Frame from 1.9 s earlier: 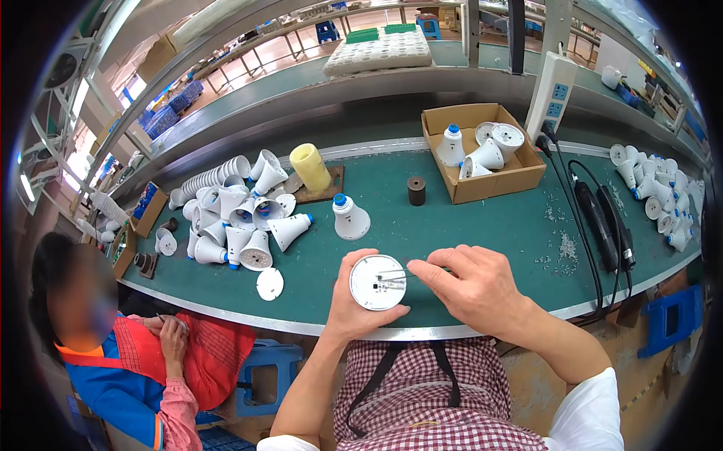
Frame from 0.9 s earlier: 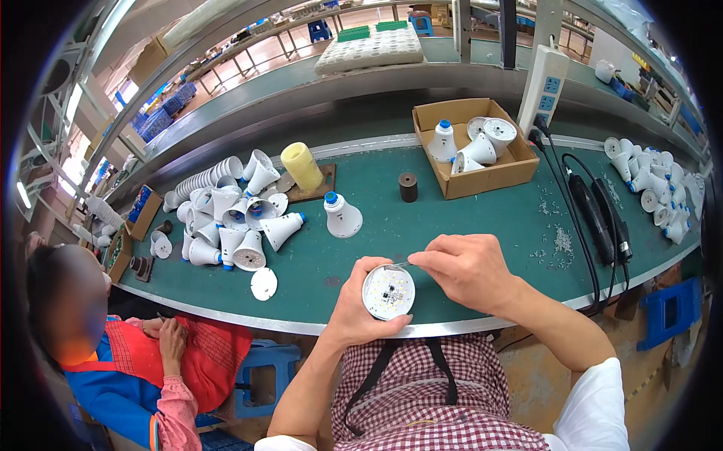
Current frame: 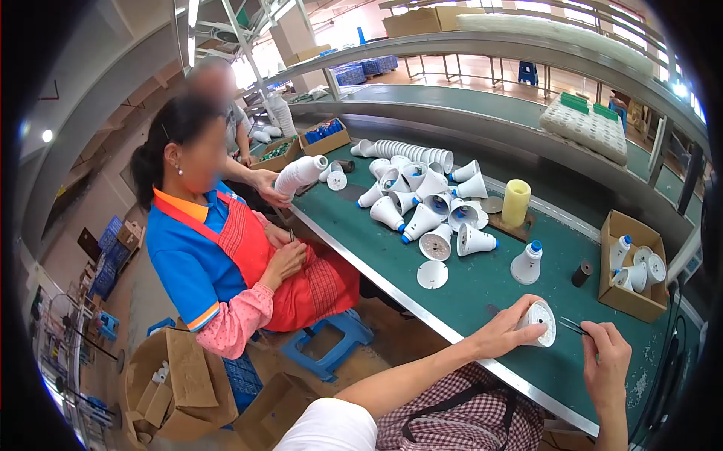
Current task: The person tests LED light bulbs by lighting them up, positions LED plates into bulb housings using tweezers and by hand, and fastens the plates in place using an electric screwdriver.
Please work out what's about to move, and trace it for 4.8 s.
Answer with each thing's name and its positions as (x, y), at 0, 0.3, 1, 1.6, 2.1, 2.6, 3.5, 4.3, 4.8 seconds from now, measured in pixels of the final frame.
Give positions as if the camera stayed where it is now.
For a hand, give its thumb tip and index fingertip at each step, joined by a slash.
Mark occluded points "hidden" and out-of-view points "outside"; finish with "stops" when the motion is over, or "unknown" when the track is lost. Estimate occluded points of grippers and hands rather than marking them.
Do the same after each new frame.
white bulb housing with LED plate: (537, 324) (540, 329) (528, 332) (534, 333) (542, 343) (542, 346) (541, 352) (546, 350) (539, 358)
metal tweezers: (577, 328) (581, 331) (574, 334) (574, 335) (573, 332) (572, 332) (570, 339) (576, 339) (570, 345)
left hand: (541, 350)/(542, 302) (546, 355)/(546, 308) (534, 362)/(537, 307) (536, 361)/(541, 308) (539, 372)/(552, 318) (539, 375)/(554, 322) (537, 379)/(554, 331) (543, 378)/(557, 328) (534, 384)/(552, 338)
right hand: (588, 341)/(590, 328) (585, 339)/(588, 327) (579, 344)/(580, 331) (580, 346)/(584, 333) (583, 350)/(585, 333) (581, 351)/(584, 333) (579, 355)/(583, 346) (580, 357)/(587, 341) (580, 356)/(582, 353)

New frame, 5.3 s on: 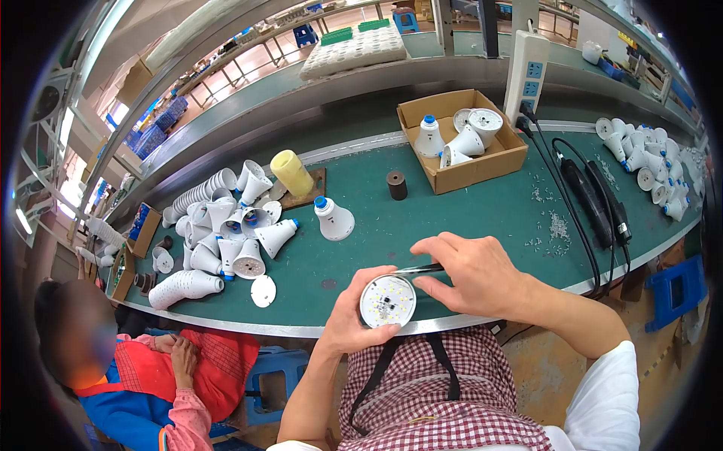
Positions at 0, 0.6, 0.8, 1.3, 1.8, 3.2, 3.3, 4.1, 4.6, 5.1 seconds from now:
white bulb housing with LED plate: (387, 302) (385, 297) (388, 298) (391, 300) (383, 288) (391, 289) (392, 289) (361, 280) (395, 278) (381, 260)
metal tweezers: (423, 269) (412, 274) (415, 271) (414, 264) (430, 266) (418, 266) (418, 265) (420, 211) (435, 216) (435, 216)
left hand: (397, 328)/(388, 269) (375, 293)/(381, 263) (372, 289)/(380, 267) (374, 288)/(384, 272) (366, 278)/(374, 263) (380, 283)/(384, 257) (380, 285)/(383, 256) (399, 306)/(353, 250) (401, 297)/(390, 253) (360, 262)/(373, 236)
right hand: (430, 278)/(428, 259) (394, 281)/(400, 271) (393, 280)/(404, 272) (392, 275)/(405, 273) (407, 269)/(396, 270) (395, 309)/(406, 270) (398, 308)/(406, 269) (416, 238)/(415, 220) (448, 253)/(444, 251) (592, 195)/(597, 183)

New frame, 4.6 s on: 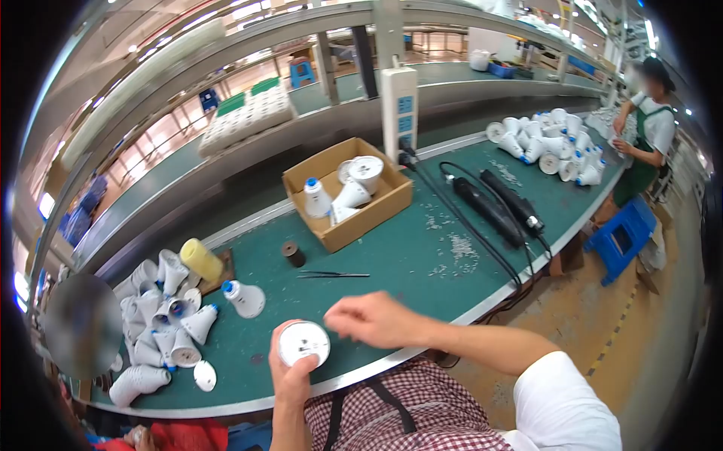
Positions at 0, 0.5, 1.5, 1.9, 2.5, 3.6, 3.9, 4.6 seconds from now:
white bulb housing with LED plate: (304, 344) (287, 331) (307, 346) (318, 324) (321, 330) (334, 342) (339, 345) (349, 343)
black electric screwdriver: (487, 210) (489, 201) (467, 218) (471, 235) (454, 258) (478, 259) (467, 265) (462, 266)
left hand: (313, 359)/(294, 322) (267, 338)/(276, 310) (343, 359)/(323, 334) (362, 335)/(322, 300) (362, 334)/(314, 299) (356, 343)/(321, 314) (357, 345)/(327, 319) (363, 345)/(339, 318)
right hand: (340, 313)/(340, 310) (491, 203)/(494, 189) (436, 219)/(450, 189) (472, 210)/(482, 185) (461, 231)/(467, 205) (496, 237)/(507, 191) (471, 254)/(485, 195) (436, 279)/(449, 208)

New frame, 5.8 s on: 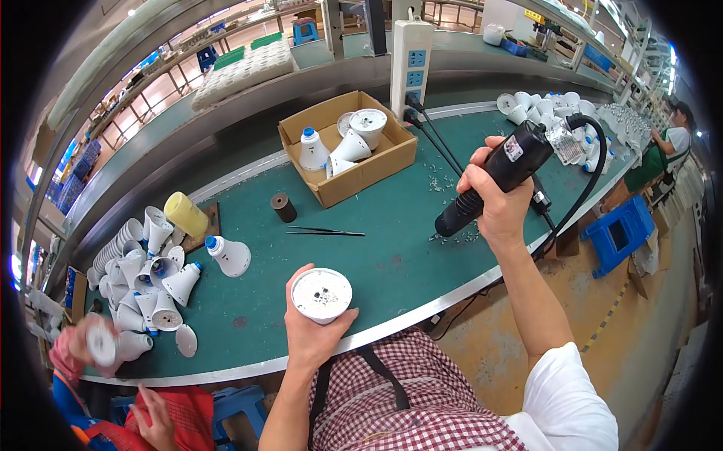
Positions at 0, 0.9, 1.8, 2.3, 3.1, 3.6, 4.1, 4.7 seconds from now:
white bulb housing with LED plate: (322, 295) (352, 259) (347, 266) (347, 272) (358, 290) (368, 291) (375, 294) (379, 293)
black electric screwdriver: (495, 178) (485, 197) (484, 200) (489, 209) (499, 196) (507, 187) (507, 178) (509, 172)
left hand: (354, 312)/(313, 270) (380, 275)/(334, 224) (374, 277)/(336, 232) (379, 284)/(334, 235) (375, 301)/(345, 254) (383, 304)/(361, 259) (389, 310)/(369, 265) (391, 315)/(375, 266)
right hand: (471, 168)/(485, 142) (492, 165)/(498, 145) (485, 172)/(494, 145) (479, 193)/(493, 151) (496, 177)/(508, 127) (462, 197)/(477, 123) (455, 192)/(463, 115) (468, 182)/(466, 111)

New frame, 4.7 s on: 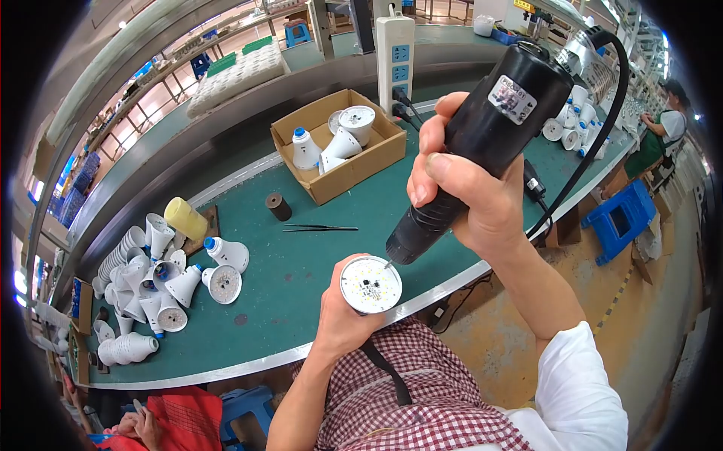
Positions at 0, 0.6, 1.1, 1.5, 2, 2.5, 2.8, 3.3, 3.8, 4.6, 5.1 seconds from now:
white bulb housing with LED plate: (371, 284) (337, 275) (341, 268) (339, 248) (334, 262) (333, 267) (332, 274) (331, 272) (331, 272) (352, 287) (354, 290)
black electric screwdriver: (479, 153) (498, 131) (478, 140) (475, 165) (464, 178) (468, 180) (465, 189) (467, 190) (467, 193) (485, 175) (465, 181)
left hand: (384, 305)/(366, 257) (363, 295)/(337, 267) (375, 288)/(342, 247) (379, 268)/(332, 222) (372, 276)/(326, 230) (370, 276)/(325, 232) (366, 276)/(322, 237) (360, 277)/(318, 236) (360, 277)/(319, 236) (373, 301)/(337, 252) (373, 303)/(342, 253)
right hand: (437, 165)/(433, 98) (476, 118)/(489, 97) (458, 129)/(473, 110) (467, 142)/(480, 112) (454, 163)/(464, 118) (457, 164)/(465, 120) (455, 171)/(467, 131) (461, 173)/(474, 128) (456, 182)/(471, 133) (486, 153)/(502, 103) (444, 172)/(461, 110)

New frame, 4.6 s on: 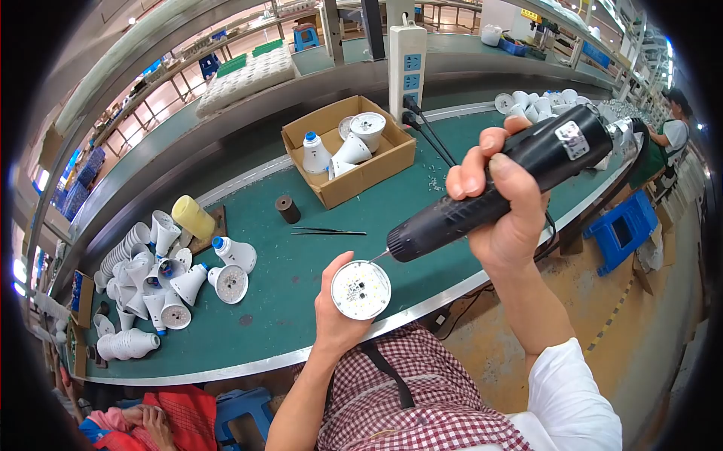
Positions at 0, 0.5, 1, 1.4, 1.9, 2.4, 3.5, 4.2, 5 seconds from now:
white bulb housing with LED plate: (360, 290) (363, 293) (370, 300) (375, 303) (345, 291) (332, 285) (341, 322) (313, 302) (322, 315)
black electric screwdriver: (499, 184) (484, 188) (490, 183) (490, 180) (516, 152) (496, 173) (485, 192) stops
left hand: (380, 304)/(347, 255) (380, 306)/(352, 257) (393, 314)/(367, 269) (395, 316)/(372, 273) (362, 315)/(334, 266) (357, 313)/(323, 256) (360, 351)/(328, 283) (319, 315)/(299, 275) (305, 307)/(321, 282)
right hand: (499, 163)/(513, 116) (459, 180)/(476, 121) (424, 197)/(433, 119) (413, 203)/(417, 132) (498, 119)/(501, 127) (486, 175)/(492, 155) (331, 299)/(331, 310) (324, 298)/(327, 289) (324, 294)/(332, 315)

